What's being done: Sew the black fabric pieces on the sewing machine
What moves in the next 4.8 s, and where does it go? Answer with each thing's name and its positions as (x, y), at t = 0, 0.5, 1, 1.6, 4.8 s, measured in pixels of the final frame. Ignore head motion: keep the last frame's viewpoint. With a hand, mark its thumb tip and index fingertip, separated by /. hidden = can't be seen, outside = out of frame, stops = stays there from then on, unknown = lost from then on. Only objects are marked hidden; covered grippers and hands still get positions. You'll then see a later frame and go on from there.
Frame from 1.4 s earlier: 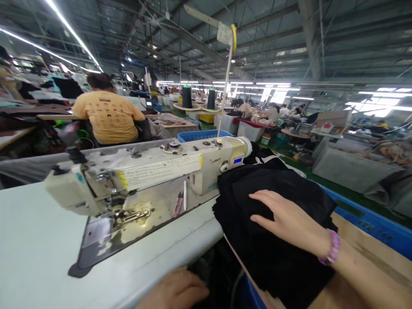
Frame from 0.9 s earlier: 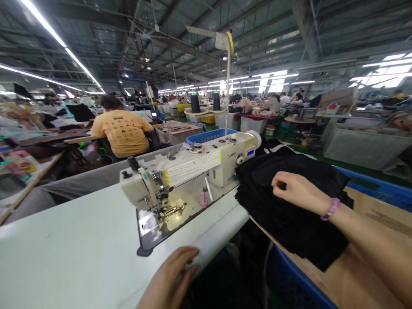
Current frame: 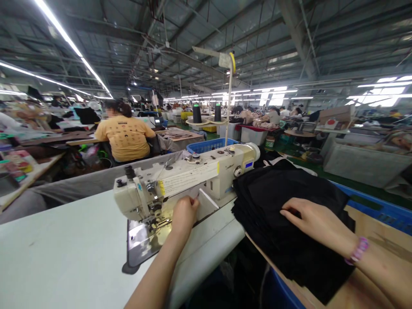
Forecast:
black fabric piece: (296, 199) (296, 199) (296, 199) (288, 195) outside
white pen-like stick: (209, 198) (204, 191) (204, 192) (206, 192) (201, 206)
pink thread snips: (195, 197) (220, 190) (215, 195) stops
left hand: (197, 200)/(193, 207) (223, 193)/(222, 194) (217, 198)/(219, 195) (219, 205)/(218, 201) outside
right hand: (283, 211)/(283, 214) (284, 211)/(281, 207) (278, 212)/(273, 209) (293, 194)/(293, 197) (109, 300)/(103, 307)

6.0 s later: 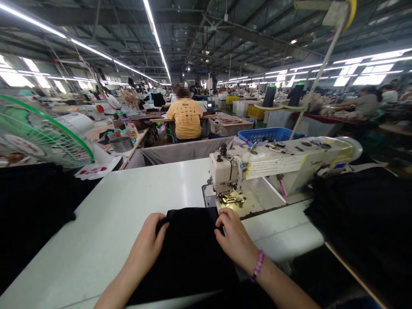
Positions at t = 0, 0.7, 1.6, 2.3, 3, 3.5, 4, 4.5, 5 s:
black fabric piece: (188, 253) (188, 278) (192, 283) (191, 280) (205, 269) (190, 250) (205, 248) (209, 245) (209, 241)
left hand: (167, 222)/(166, 224) (152, 253)/(152, 240) (141, 257)/(145, 251) (141, 257)/(131, 252) unknown
right hand: (218, 229)/(216, 227) (216, 235)/(217, 219) (229, 225)/(231, 218) (229, 223)/(229, 217) (227, 216)/(230, 214) (230, 288)/(227, 285) (254, 277)/(243, 282) (256, 272)/(245, 272) (255, 270)/(246, 271)

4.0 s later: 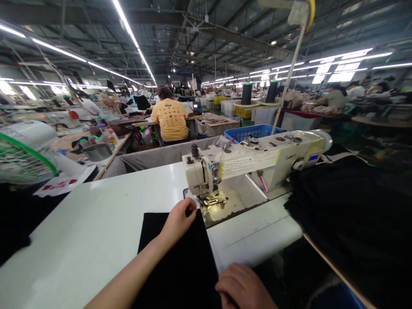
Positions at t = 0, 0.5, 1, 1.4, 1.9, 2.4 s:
black fabric piece: (180, 262) (185, 257) (186, 252) (187, 252) (186, 251) (178, 244)
left hand: (195, 210)/(195, 210) (199, 207)/(200, 210) (197, 204)/(198, 207) (197, 201)/(197, 207) (196, 201)/(197, 204) (205, 276)/(218, 266)
right hand: (232, 286)/(219, 295) (234, 280)/(222, 283) (234, 278)/(222, 282) (234, 275)/(223, 276) (233, 274)/(222, 275) (230, 275)/(219, 274)

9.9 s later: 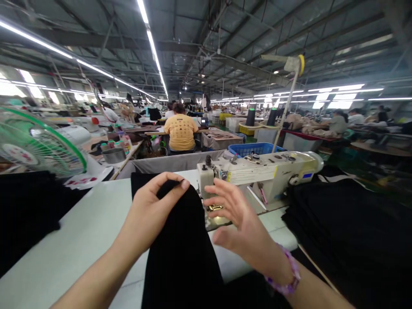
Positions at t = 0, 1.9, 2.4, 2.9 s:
black fabric piece: (180, 245) (177, 239) (179, 246) (178, 258)
left hand: (190, 183)/(184, 187) (155, 217)/(153, 221) (157, 220)/(155, 224) (158, 228)/(156, 230)
right hand: (208, 221)/(216, 180) (197, 221)/(193, 214) unknown

